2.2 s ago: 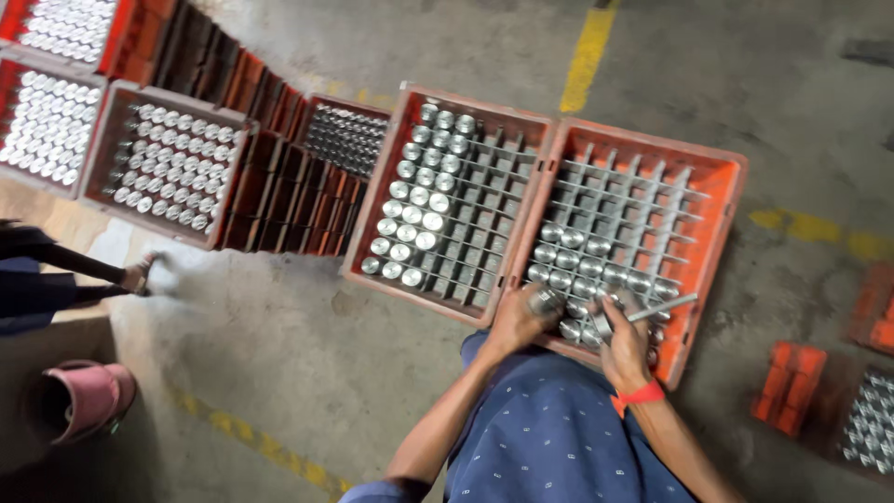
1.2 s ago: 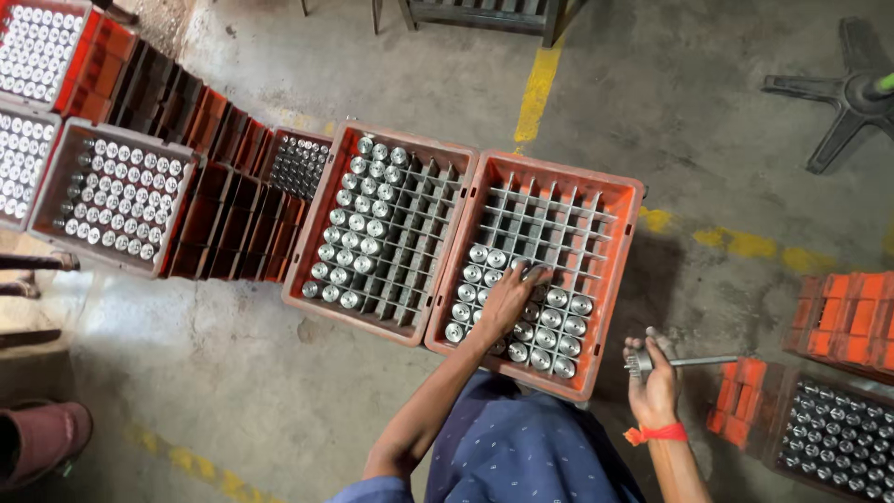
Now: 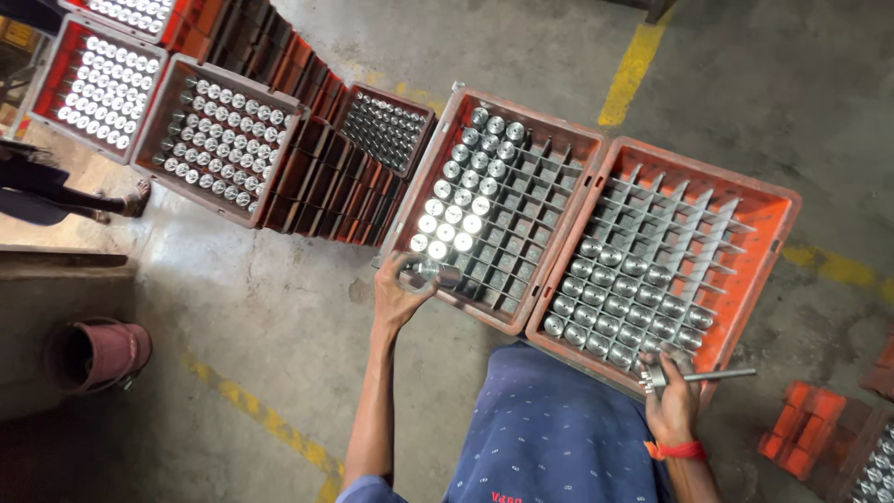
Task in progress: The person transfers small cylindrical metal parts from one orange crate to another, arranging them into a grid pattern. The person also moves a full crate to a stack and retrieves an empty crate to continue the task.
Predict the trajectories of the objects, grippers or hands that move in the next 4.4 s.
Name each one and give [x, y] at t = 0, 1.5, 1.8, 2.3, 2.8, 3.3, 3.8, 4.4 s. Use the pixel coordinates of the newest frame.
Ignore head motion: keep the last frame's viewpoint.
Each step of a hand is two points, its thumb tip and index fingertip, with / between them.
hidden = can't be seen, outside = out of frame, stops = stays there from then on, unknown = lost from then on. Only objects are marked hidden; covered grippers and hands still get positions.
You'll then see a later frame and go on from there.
metal gauge tool with rod handle: [676, 377] [726, 365] [716, 373] [685, 377] [676, 343] [739, 357] [727, 374] [692, 376]
silver metal cylinder: [441, 274] [682, 286] stops
silver metal cylinder: [462, 242] [462, 242] [463, 242] [467, 244] [630, 352] [659, 322] [709, 297] [709, 297]
left hand: [437, 280]/[423, 259] [648, 294]/[657, 284] [483, 256]/[475, 230] [463, 244]/[453, 234] [630, 370]/[627, 350] [663, 342]/[653, 307] [612, 281]/[618, 268] [477, 236]/[460, 213]
right hand: [663, 354]/[663, 345] [718, 339]/[720, 331] [706, 344]/[708, 336] [672, 354]/[672, 344] [661, 321]/[662, 313] [729, 330]/[731, 323] [718, 346]/[721, 339] [683, 352]/[685, 343]

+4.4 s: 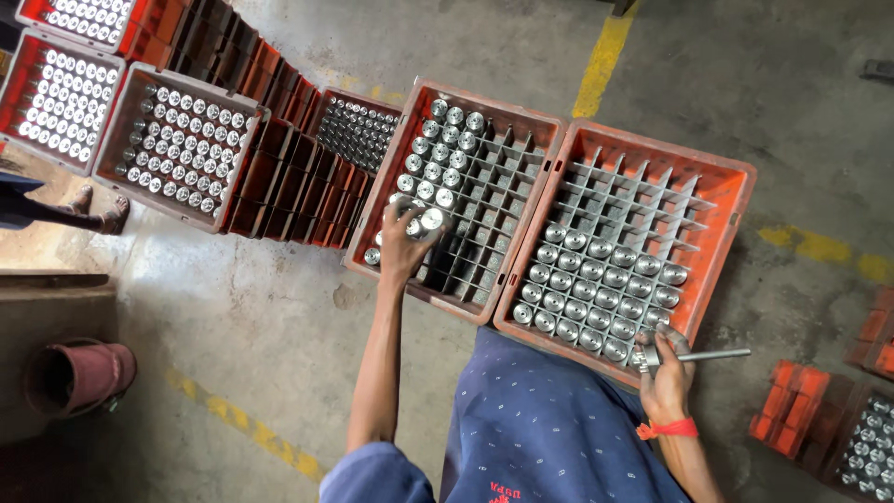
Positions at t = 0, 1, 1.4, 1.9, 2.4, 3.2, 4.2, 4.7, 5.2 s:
metal gauge tool with rod handle: [668, 359] [637, 336] [695, 330] [675, 348] [669, 356] [634, 334] [676, 356] [654, 356] [644, 326]
silver metal cylinder: [432, 219] [598, 347] [577, 258] [560, 221] stops
silver metal cylinder: [444, 197] [444, 197] [444, 197] [444, 197] [442, 199] [599, 345] [572, 195] stops
silver metal cylinder: [451, 177] [451, 177] [451, 177] [451, 177] [451, 177] [451, 177] [452, 177] [458, 192] [599, 333]
left hand: [444, 229]/[425, 206] [597, 369]/[597, 346] [577, 278]/[563, 243] [521, 233]/[530, 207] [456, 206]/[436, 186] [602, 369]/[596, 351] [469, 184]/[457, 163] [452, 204]/[449, 192] [603, 352]/[602, 332]
right hand: [657, 336]/[659, 327] [619, 315]/[618, 309] [693, 303]/[696, 297] [670, 322]/[669, 313] [658, 333]/[659, 325] [610, 314]/[608, 307] [666, 332]/[665, 323] [642, 335]/[643, 328] [631, 302]/[633, 295]

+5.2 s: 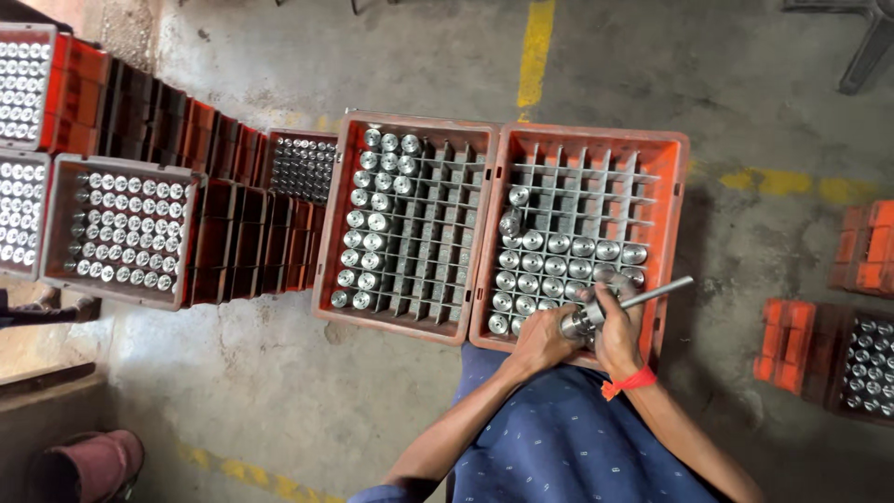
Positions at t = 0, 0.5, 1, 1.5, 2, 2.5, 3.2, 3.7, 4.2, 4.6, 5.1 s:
metal gauge tool with rod handle: [617, 306] [656, 302] [644, 330] [642, 345] [603, 321] [630, 328] [707, 321] [656, 339] [664, 331] [618, 326] [600, 308]
silver metal cylinder: [574, 324] [549, 276] [522, 175] stops
silver metal cylinder: [402, 184] [402, 184] [402, 184] [407, 183] [483, 272] [595, 344] [524, 181] [523, 149] stops
silver metal cylinder: [407, 165] [407, 165] [407, 165] [407, 165] [407, 165] [407, 165] [407, 165] [407, 165] [407, 165] [411, 162] [476, 256]
left hand: [584, 340]/[580, 320] [560, 294]/[544, 269] [510, 200]/[520, 174] [426, 188]/[402, 169] [508, 281]/[505, 279] [605, 365]/[597, 340] [530, 192]/[510, 161] [538, 219]/[536, 185] [474, 204]/[472, 187] [434, 166]/[415, 147] [514, 263]/[507, 264]
right hand: [600, 285]/[600, 277] [644, 282]/[646, 273] [628, 310]/[629, 300] [627, 328]/[624, 321] [583, 308]/[581, 299] [603, 306]/[599, 307] [722, 297]/[698, 283] [670, 315]/[649, 304] [688, 307]/[662, 301] [612, 307]/[594, 311] [585, 290]/[579, 284]

